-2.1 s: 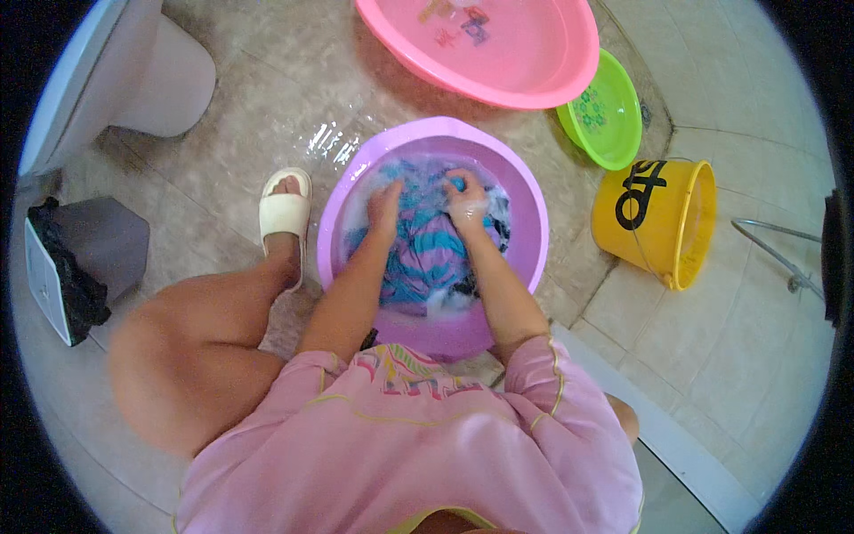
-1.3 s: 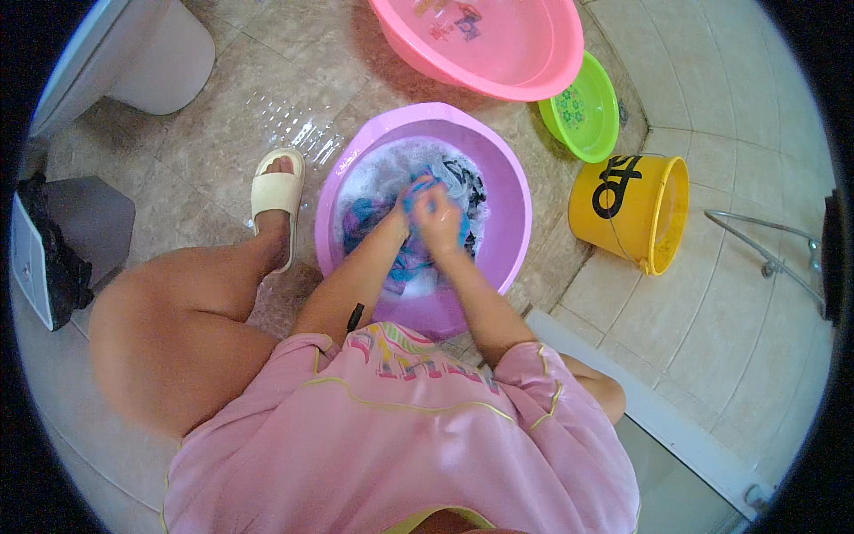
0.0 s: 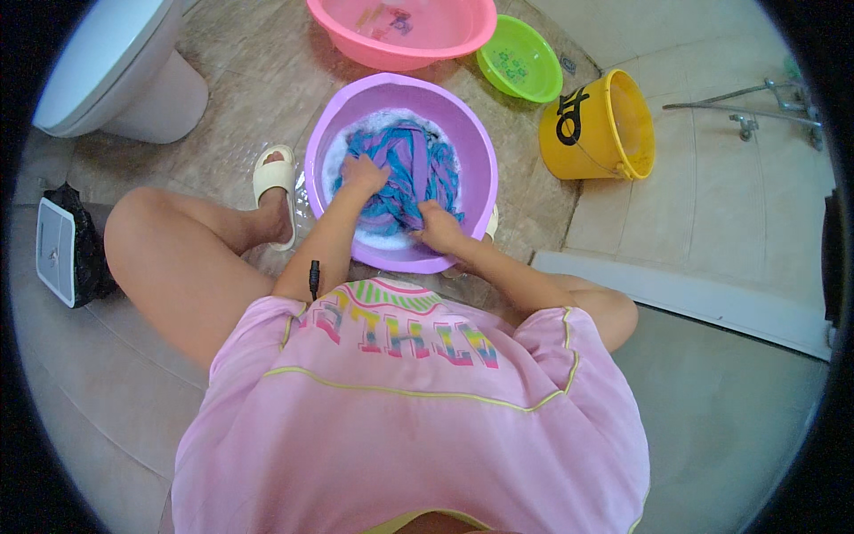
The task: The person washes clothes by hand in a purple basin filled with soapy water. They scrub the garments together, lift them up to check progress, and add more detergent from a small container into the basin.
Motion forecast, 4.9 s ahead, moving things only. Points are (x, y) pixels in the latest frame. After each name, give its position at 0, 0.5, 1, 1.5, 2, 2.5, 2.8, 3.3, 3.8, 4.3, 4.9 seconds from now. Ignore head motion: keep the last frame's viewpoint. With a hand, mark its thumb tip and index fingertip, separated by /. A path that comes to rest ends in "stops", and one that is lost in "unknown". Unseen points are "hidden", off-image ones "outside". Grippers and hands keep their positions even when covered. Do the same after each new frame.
blue and purple striped garment: (404, 176) (393, 190) (428, 145) (506, 139) (391, 165) (402, 195) (404, 165) (407, 168) (396, 194) (393, 161) (391, 160)
left hand: (388, 170)/(364, 163) (379, 164)/(376, 156) (431, 141)/(433, 82) (450, 164)/(462, 108) (347, 120)/(340, 122) (388, 165)/(372, 157) (362, 129)/(389, 132) (389, 138)/(405, 137) (372, 161)/(359, 150) (373, 125)/(395, 127) (383, 127)/(400, 132)
right hand: (413, 233)/(419, 211) (403, 205)/(403, 195) (469, 107)/(455, 95) (636, 103)/(604, 89) (425, 115)/(435, 103) (415, 153)/(418, 139) (385, 176)/(379, 149) (376, 170)/(388, 154) (391, 155)/(392, 144) (367, 190)/(366, 169) (381, 142)/(392, 132)

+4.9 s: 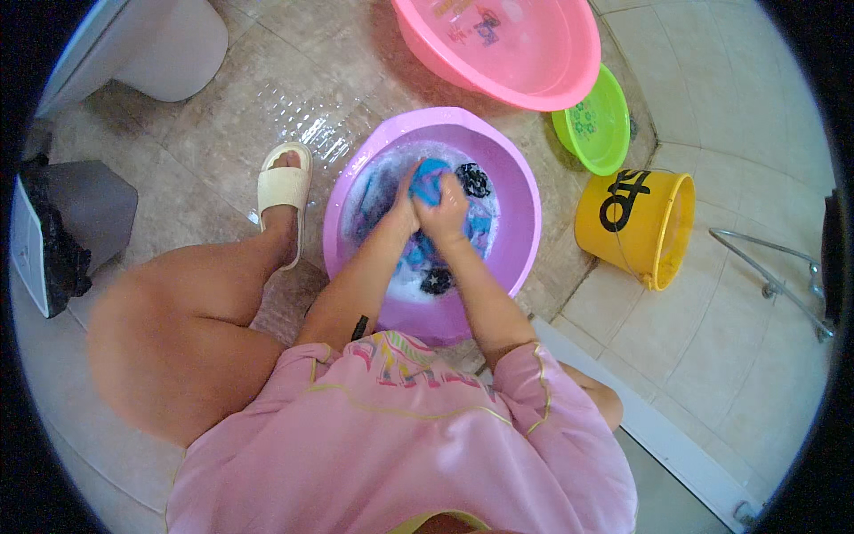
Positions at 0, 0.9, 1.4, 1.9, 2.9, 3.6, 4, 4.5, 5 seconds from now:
blue and purple striped garment: (419, 207) (419, 214) (419, 211) (421, 224) (418, 217) (431, 222) (433, 218) (410, 211) (411, 212)
left hand: (419, 158)/(436, 166) (406, 158)/(421, 163) (417, 165)/(438, 176) (406, 174)/(376, 159) (409, 160)/(423, 166) (392, 150)/(413, 161) (418, 169)/(432, 177) (388, 150)/(391, 157) (390, 144)/(410, 150)
right hand: (414, 188)/(431, 180) (375, 259)/(377, 242) (415, 202)/(428, 192) (438, 173)/(441, 162) (428, 174)/(441, 167) (389, 224)/(395, 199) (439, 172)/(454, 168) (430, 173)/(441, 168) (419, 201)/(419, 183)

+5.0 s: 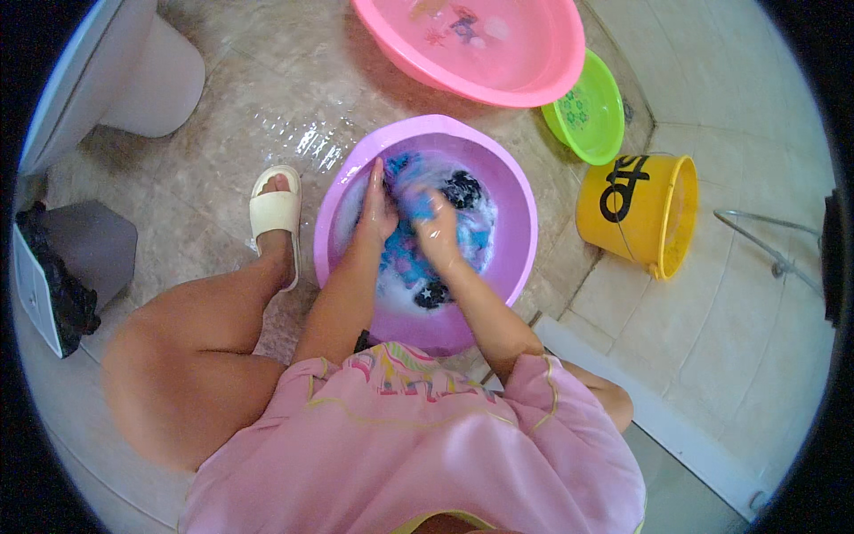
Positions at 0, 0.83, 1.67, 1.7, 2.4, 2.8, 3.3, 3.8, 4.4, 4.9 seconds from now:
blue and purple striped garment: (407, 224) (441, 225) (431, 226) (428, 219) (404, 219) (418, 222) (430, 240) (426, 233) (398, 240) (409, 223)
left hand: (379, 157)/(401, 160) (444, 173)/(464, 189) (392, 170)/(385, 161) (396, 179)/(378, 167) (400, 225)/(397, 200) (410, 201)/(401, 193) (433, 197)/(440, 200) (427, 174)/(421, 178) (402, 207)/(385, 183) (407, 196)/(404, 174)
right hand: (414, 213)/(412, 195) (471, 174)/(481, 167) (480, 214)/(479, 209) (471, 212)/(479, 206) (420, 225)/(425, 223) (438, 229)/(456, 209) (461, 196)/(460, 199) (478, 181)/(487, 173) (405, 197)/(411, 172) (415, 250)/(433, 227)

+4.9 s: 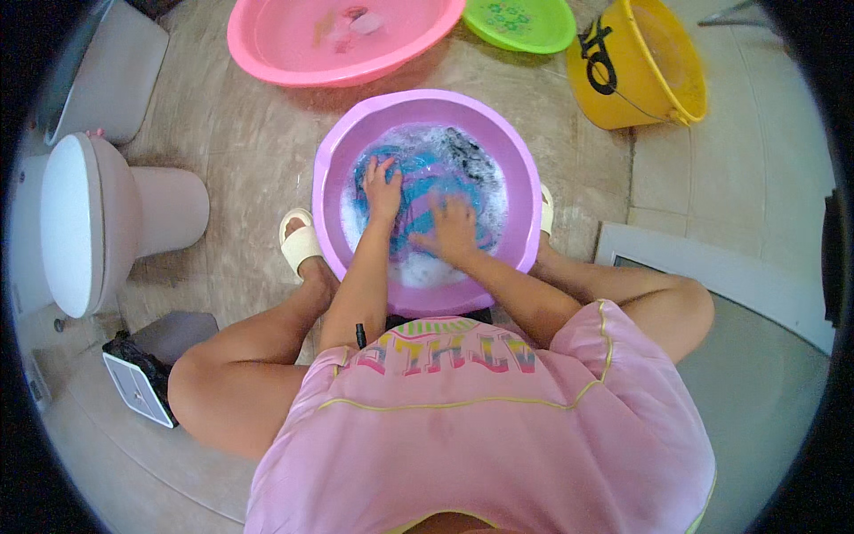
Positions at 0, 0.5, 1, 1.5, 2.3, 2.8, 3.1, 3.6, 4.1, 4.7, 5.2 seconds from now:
blue and purple striped garment: (416, 198) (406, 202) (424, 203) (420, 204) (415, 209) (416, 216) (416, 208) (420, 206) (420, 223) (417, 208) (517, 163)
left hand: (403, 176)/(392, 160) (380, 159)/(405, 170) (411, 179)/(441, 182) (408, 177)/(383, 152) (396, 174)/(388, 158) (402, 172)/(419, 176) (407, 190)/(424, 182) (408, 191)/(396, 161) (413, 192)/(402, 179) (397, 217)/(377, 192) (436, 85)/(425, 56)
right hand: (432, 218)/(437, 190) (410, 225)/(407, 223) (402, 231)/(409, 231) (434, 206)/(439, 184) (441, 179)/(444, 178) (392, 176)/(404, 182) (391, 221)/(396, 213) (429, 201)/(432, 173) (423, 200)/(422, 189) (467, 197)/(460, 191) (691, 150)/(705, 87)

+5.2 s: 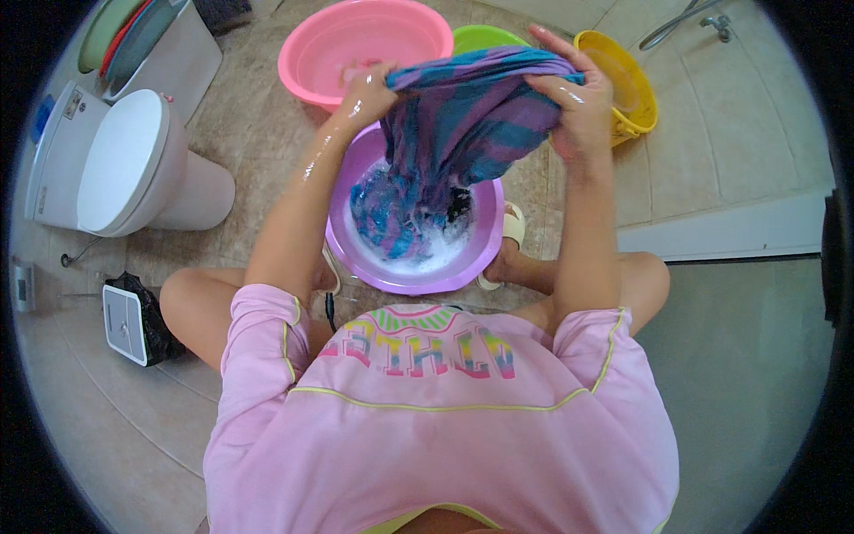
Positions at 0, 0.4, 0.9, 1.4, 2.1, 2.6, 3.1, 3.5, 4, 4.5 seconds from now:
blue and purple striped garment: (451, 131) (419, 193) (410, 221) (410, 221) (421, 228) (417, 223) (417, 217) (422, 215) (410, 235) (409, 223)
left hand: (409, 98)/(404, 80) (375, 193)/(382, 181) (397, 209)/(388, 203) (408, 206)/(403, 212) (407, 202)/(398, 184) (383, 181)/(384, 183) (397, 186)/(410, 189) (392, 173)/(406, 187) (409, 224)/(391, 203) (391, 190)/(382, 193)
right hand: (534, 73)/(535, 39) (449, 219)/(441, 205) (422, 209)/(427, 198) (438, 201)/(438, 197) (428, 192)/(438, 188) (434, 181)/(439, 177) (408, 170)/(418, 177) (428, 153)/(437, 156) (415, 226)/(407, 208) (410, 213)/(412, 208)

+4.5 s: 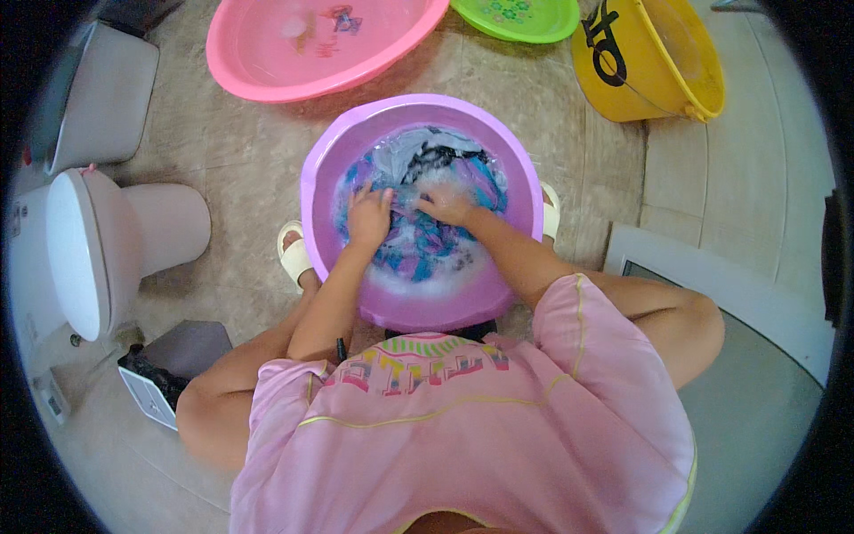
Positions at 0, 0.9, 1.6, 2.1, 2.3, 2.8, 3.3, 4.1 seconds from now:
blue and purple striped garment: (420, 220) (421, 215) (401, 220) (402, 210) (415, 211) (403, 229) (408, 220) (403, 215)
left hand: (392, 190)/(381, 187) (416, 204)/(405, 179) (357, 173)/(381, 174) (377, 188)/(387, 202) (379, 178)/(392, 185) (422, 209)/(407, 189) (394, 191)/(394, 183) (391, 186)/(410, 187)
right hand: (419, 205)/(420, 194) (433, 202)/(429, 191) (344, 271)/(351, 271) (378, 226)/(389, 223) (434, 163)/(444, 158) (427, 202)/(429, 189) (433, 194)/(437, 190) (367, 268)/(379, 265)

